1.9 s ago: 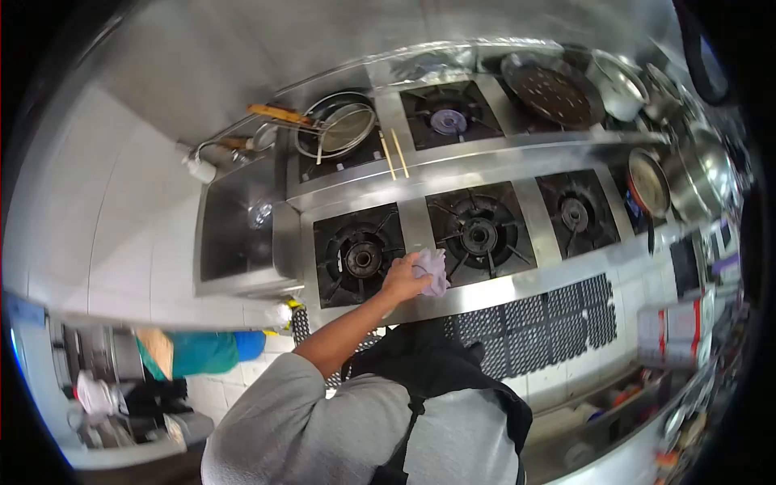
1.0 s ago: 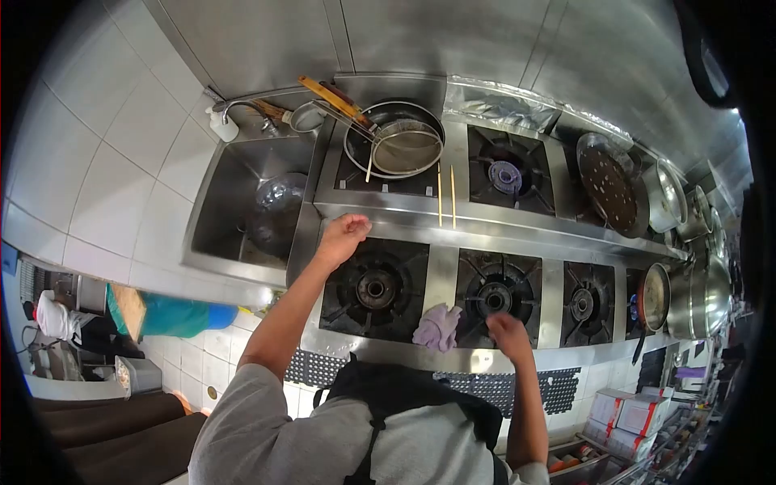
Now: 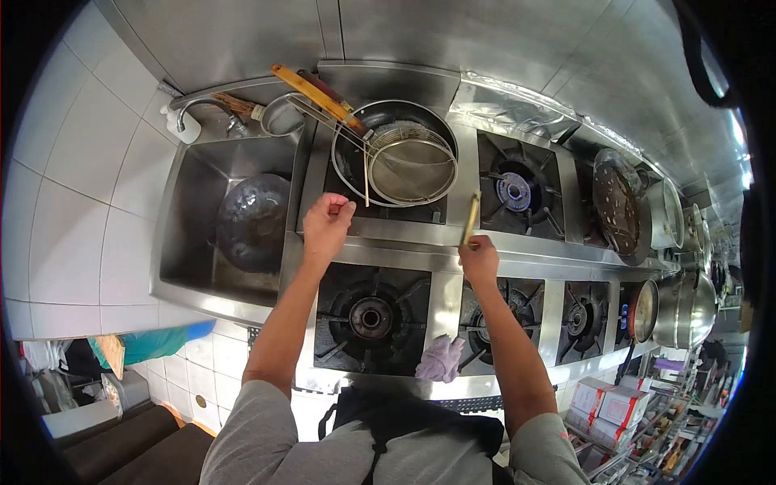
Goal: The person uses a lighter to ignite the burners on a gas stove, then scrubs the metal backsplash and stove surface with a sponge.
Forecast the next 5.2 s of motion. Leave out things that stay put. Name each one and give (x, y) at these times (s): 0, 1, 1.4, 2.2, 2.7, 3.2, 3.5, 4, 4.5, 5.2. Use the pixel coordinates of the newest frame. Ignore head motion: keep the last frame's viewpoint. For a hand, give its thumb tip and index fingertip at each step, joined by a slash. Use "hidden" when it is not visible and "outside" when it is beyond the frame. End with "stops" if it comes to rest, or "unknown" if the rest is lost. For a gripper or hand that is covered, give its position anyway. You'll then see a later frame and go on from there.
pair of wooden chopsticks: (470, 222) (363, 173) (363, 173) (412, 213) (448, 225) (464, 228) (504, 295) (579, 361) (603, 340) (604, 338)
red-handled frying pan with wire strainers: (394, 154) (394, 154) (391, 157) (404, 175) (419, 189) (435, 199) (477, 266) (571, 336) (599, 316) (601, 316)
left hand: (352, 204)/(346, 204) (327, 168)/(323, 168) (306, 91)/(330, 105) (311, 227)/(316, 200) (305, 273)/(328, 265) (381, 303)/(385, 304) (427, 374)/(431, 370) (535, 415)/(532, 412) (571, 386)/(566, 382) (445, 451)/(443, 437)
right hand: (463, 246)/(470, 240) (378, 248)/(386, 237) (470, 392)/(471, 384) (485, 430)/(484, 422) (482, 455)/(482, 451) (481, 472)/(479, 468) outside outside outside (499, 458)/(495, 454)

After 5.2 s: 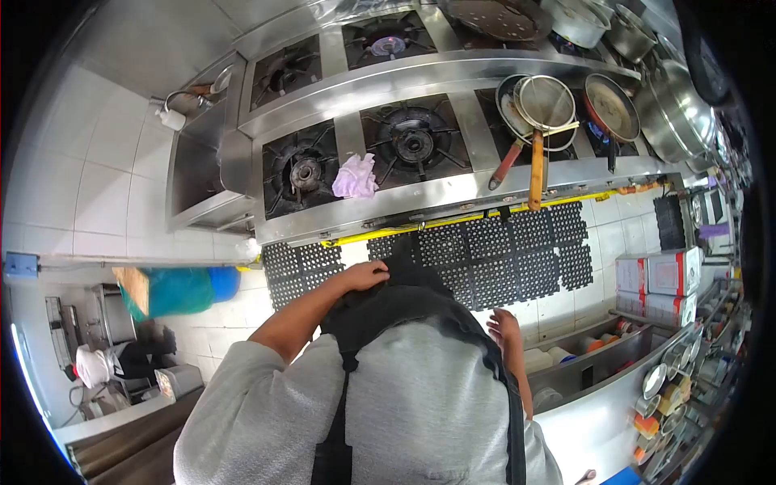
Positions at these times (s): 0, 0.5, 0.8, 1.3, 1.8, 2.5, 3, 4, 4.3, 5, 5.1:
aluminum foil sheet: (364, 1) (364, 1) (364, 1) (364, 1) (364, 1) (364, 1) (364, 1) outside (287, 65) (343, 118) (340, 123)
left hand: (390, 277)/(390, 266) (368, 225)/(366, 215) (341, 194)/(346, 188) (314, 199)/(328, 196) (330, 204)/(347, 196) (264, 126)/(262, 119) (234, 107)/(222, 111) (228, 103)/(220, 101) (256, 86)/(255, 85) (312, 148)/(326, 131) (310, 160)/(324, 138)
right hand: (495, 311)/(493, 310) (444, 264)/(442, 258) (410, 218)/(407, 215) (407, 199)/(402, 201) (403, 185)/(394, 182) (387, 149)/(385, 150) (362, 26)/(366, 26) outside (300, 65)/(298, 55) (321, 125)/(322, 117) (316, 133)/(318, 123)

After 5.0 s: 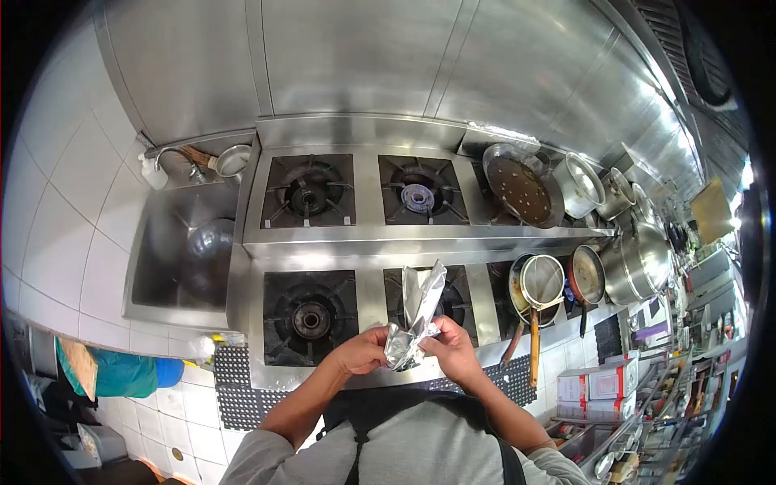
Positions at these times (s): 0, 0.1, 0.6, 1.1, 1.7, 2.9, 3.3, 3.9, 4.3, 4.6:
aluminum foil sheet: (415, 318) (419, 330) (485, 351) (414, 436) outside hidden hidden hidden hidden hidden
left hand: (395, 357)/(408, 338) (401, 375)/(417, 354) (465, 419)/(458, 393) (442, 461)/(442, 449) outside (490, 377)/(486, 375) (552, 413)/(556, 407) (598, 398)/(597, 397) (600, 415)/(598, 414) (602, 416)/(599, 415)
right hand: (419, 343)/(422, 336) (426, 361)/(430, 352) (502, 384)/(507, 379) (457, 460)/(458, 455) (430, 449)/(419, 444) (561, 445)/(561, 436) (592, 448)/(593, 441) unknown

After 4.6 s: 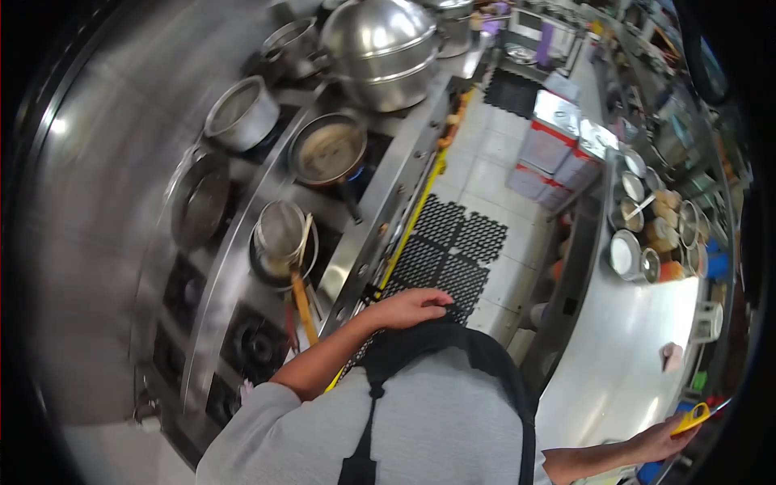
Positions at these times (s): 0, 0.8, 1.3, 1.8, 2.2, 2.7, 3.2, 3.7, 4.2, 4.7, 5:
yellow utility lighter: (694, 418) (371, 248) (281, 230) (260, 197) (244, 200) (229, 216) (228, 216) (229, 216) (228, 218) (243, 205) (270, 185)
left hand: (443, 312)/(452, 301) (385, 275)/(387, 283) (371, 264)/(371, 268) (358, 271)/(363, 266) (371, 279)/(374, 268) (379, 304)/(384, 289) (363, 285)/(371, 280) (378, 273)/(387, 271) (386, 289)/(393, 285) (349, 257)/(358, 253) (244, 250)/(248, 245)
right hand: (688, 410)/(697, 415) (378, 257)/(372, 244) (280, 222)/(279, 230) (257, 187)/(257, 202) (238, 194)/(238, 206) (228, 208)/(226, 214) (227, 209)/(227, 208) (228, 211)/(227, 209) (227, 213)/(227, 210) (239, 197)/(240, 209) (262, 177)/(269, 189)

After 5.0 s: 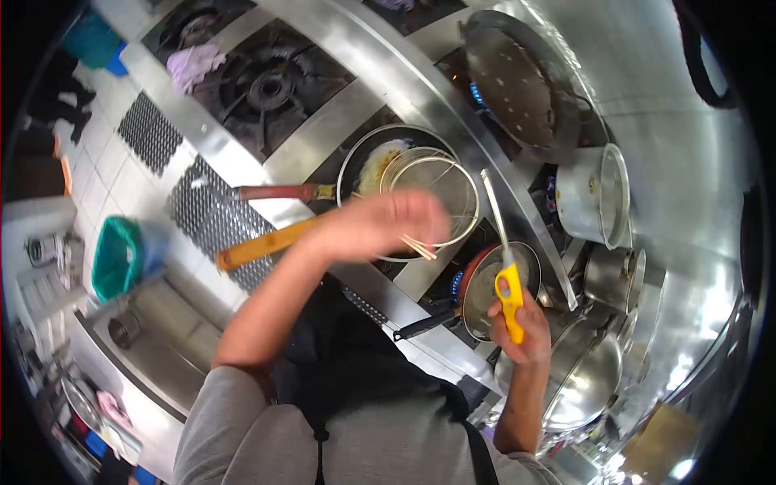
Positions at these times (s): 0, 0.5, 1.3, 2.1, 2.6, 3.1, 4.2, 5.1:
yellow utility lighter: (509, 291) (503, 352) (483, 356) (510, 331) (506, 331) hidden (563, 177) (556, 248)
left hand: (431, 229)/(437, 232) (453, 22)/(445, 38) (466, 40)/(467, 49) (467, 51)/(456, 49) (470, 56)/(456, 58) (458, 42)/(445, 44) (459, 45)/(443, 45) (371, 322)/(362, 328)
right hand: (528, 305)/(504, 280) (502, 375)/(496, 347) (477, 380)/(479, 351) (502, 345)/(504, 322) (501, 344)/(499, 321) unknown

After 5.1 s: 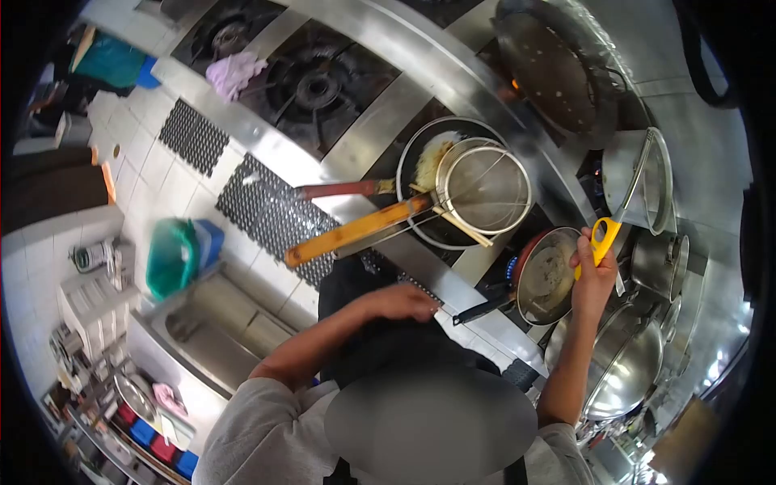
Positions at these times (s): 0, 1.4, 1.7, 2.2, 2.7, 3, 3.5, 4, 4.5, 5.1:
yellow utility lighter: (603, 238) (494, 322) (494, 324) (493, 327) (488, 328) (364, 330) (214, 442) outside outside outside
left hand: (433, 308)/(424, 314) (398, 259)/(393, 255) (397, 259)/(392, 256) (398, 259)/(392, 254) (398, 261)/(390, 252) (370, 344)/(374, 327) (207, 440)/(200, 420) outside outside outside
right hand: (584, 237)/(587, 229) (489, 352)/(487, 321) (488, 354)/(487, 325) (487, 356)/(488, 328) (484, 358)/(480, 329) (382, 362)/(364, 322) (251, 453)/(198, 451) (249, 418)/(231, 410) (254, 428)/(237, 417) (252, 387)/(238, 371)

